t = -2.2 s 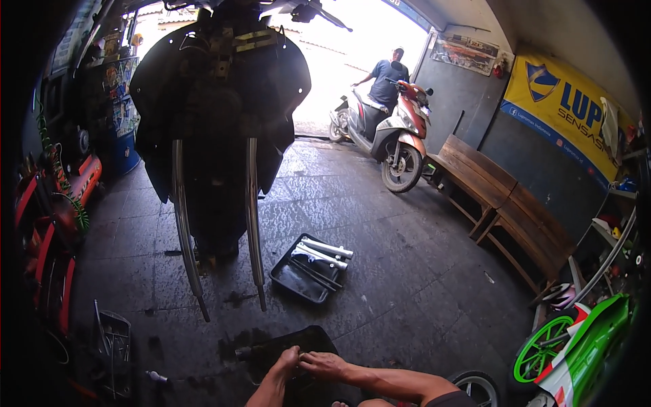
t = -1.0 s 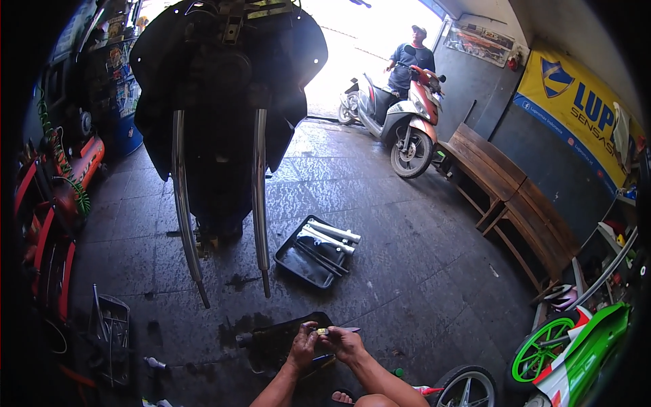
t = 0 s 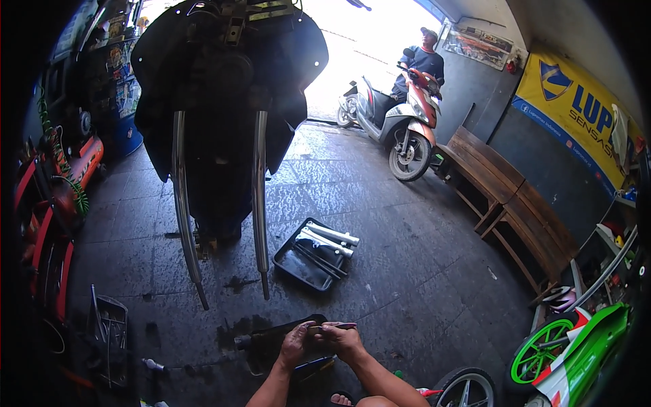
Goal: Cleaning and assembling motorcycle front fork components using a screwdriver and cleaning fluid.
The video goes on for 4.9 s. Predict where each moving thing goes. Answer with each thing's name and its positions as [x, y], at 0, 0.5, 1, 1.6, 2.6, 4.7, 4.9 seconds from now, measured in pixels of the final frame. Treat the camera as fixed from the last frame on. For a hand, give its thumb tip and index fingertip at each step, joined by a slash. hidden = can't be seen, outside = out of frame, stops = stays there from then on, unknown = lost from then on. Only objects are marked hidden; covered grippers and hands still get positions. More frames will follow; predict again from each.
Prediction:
small round metal fork part: [309, 331] [306, 333] [307, 334] [309, 342] [303, 338] [284, 348] [288, 348]
small red-handled cleaning brush: [334, 328] [329, 327] [331, 328] [318, 343] [312, 338] [308, 343] [310, 345]
left hand: [304, 327]/[315, 324] [301, 323]/[316, 336] [301, 323]/[314, 331] [303, 331]/[313, 342] [297, 331]/[310, 335] [280, 351]/[273, 350] [290, 344]/[292, 345]
right hand: [324, 327]/[322, 326] [320, 329]/[319, 327] [325, 326]/[323, 325] [321, 360]/[311, 349] [311, 351]/[304, 343] [299, 344]/[299, 340] [307, 342]/[306, 341]

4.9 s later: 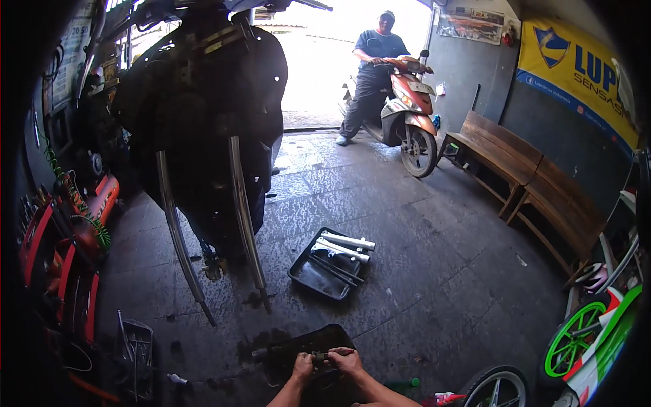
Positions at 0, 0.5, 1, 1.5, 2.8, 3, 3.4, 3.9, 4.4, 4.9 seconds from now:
small round metal fork part: [311, 358] [313, 353] [314, 351] [328, 349] [315, 350] [321, 348] [322, 354] [319, 349] [328, 346] [328, 347]
small red-handled cleaning brush: [331, 355] [331, 354] [332, 351] [344, 342] [345, 351] [342, 351] [334, 353] [337, 347] [336, 350] [348, 341]
left hand: [312, 354]/[315, 356] [303, 346]/[313, 346] [307, 345]/[318, 347] [322, 345]/[328, 348] [306, 343]/[320, 349] [311, 341]/[326, 348] [319, 347]/[321, 351] [314, 343]/[324, 343] [324, 338]/[330, 346] [320, 337]/[334, 342]
right hand: [328, 352]/[327, 351] [325, 354]/[325, 352] [328, 349]/[328, 347] [338, 341]/[338, 340] [342, 355]/[339, 348] [340, 356]/[334, 350] [325, 358]/[322, 352] [342, 343]/[337, 343] [333, 358]/[329, 352] [347, 336]/[342, 337]

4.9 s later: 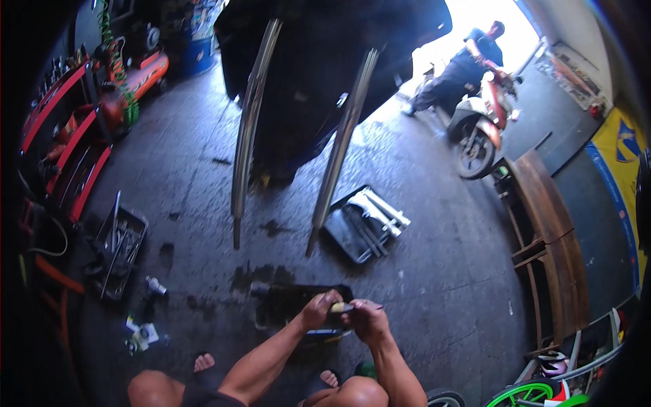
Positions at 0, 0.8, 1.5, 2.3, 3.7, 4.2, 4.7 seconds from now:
small round metal fork part: [334, 306] [328, 311] [317, 299] [289, 297] [278, 302] hidden hidden
small red-handled cleaning brush: [353, 307] [351, 315] [361, 312] [339, 318] stops
left hand: [331, 293]/[340, 303] [330, 303]/[341, 307] [304, 290]/[325, 297] [297, 300]/[287, 292] [277, 300]/[281, 294] [278, 304]/[274, 303] [277, 301]/[272, 294]
right hand: [358, 303]/[352, 302] [362, 313]/[355, 309] [360, 314]/[358, 310] [337, 317]/[337, 316] [372, 379]/[359, 377] [371, 371]/[347, 371] [372, 357]/[356, 358]

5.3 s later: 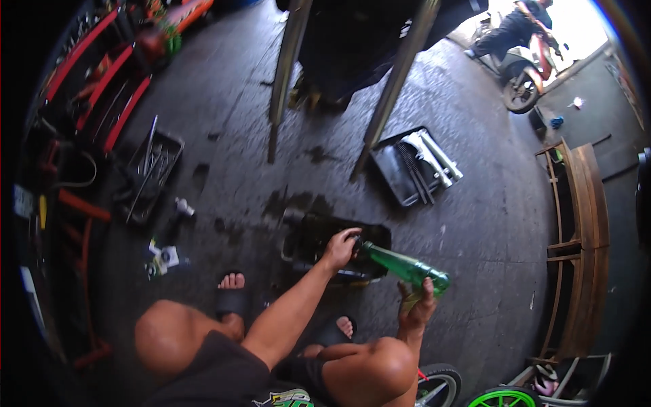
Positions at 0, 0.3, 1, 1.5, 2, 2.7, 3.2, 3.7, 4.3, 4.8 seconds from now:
green plastic bottle: [409, 269] [397, 275] [389, 269] [392, 270] [398, 272] [399, 276] [413, 272] [408, 276] [410, 282] [412, 286]
left hand: [354, 238]/[361, 230] [352, 247]/[360, 240] [351, 245]/[362, 243] [352, 248]/[362, 242] [350, 249]/[361, 242] [344, 246]/[359, 240] [347, 239]/[354, 239] [349, 244]/[359, 244] [346, 245]/[354, 245] [351, 246]/[354, 250]
right hand: [427, 280]/[431, 269] [404, 284]/[424, 268] [394, 280]/[416, 263] [397, 283]/[420, 265] [404, 284]/[426, 267] [402, 286]/[425, 270] [409, 282]/[431, 269] [402, 274]/[418, 262] [402, 273]/[414, 262] [401, 276]/[411, 268]

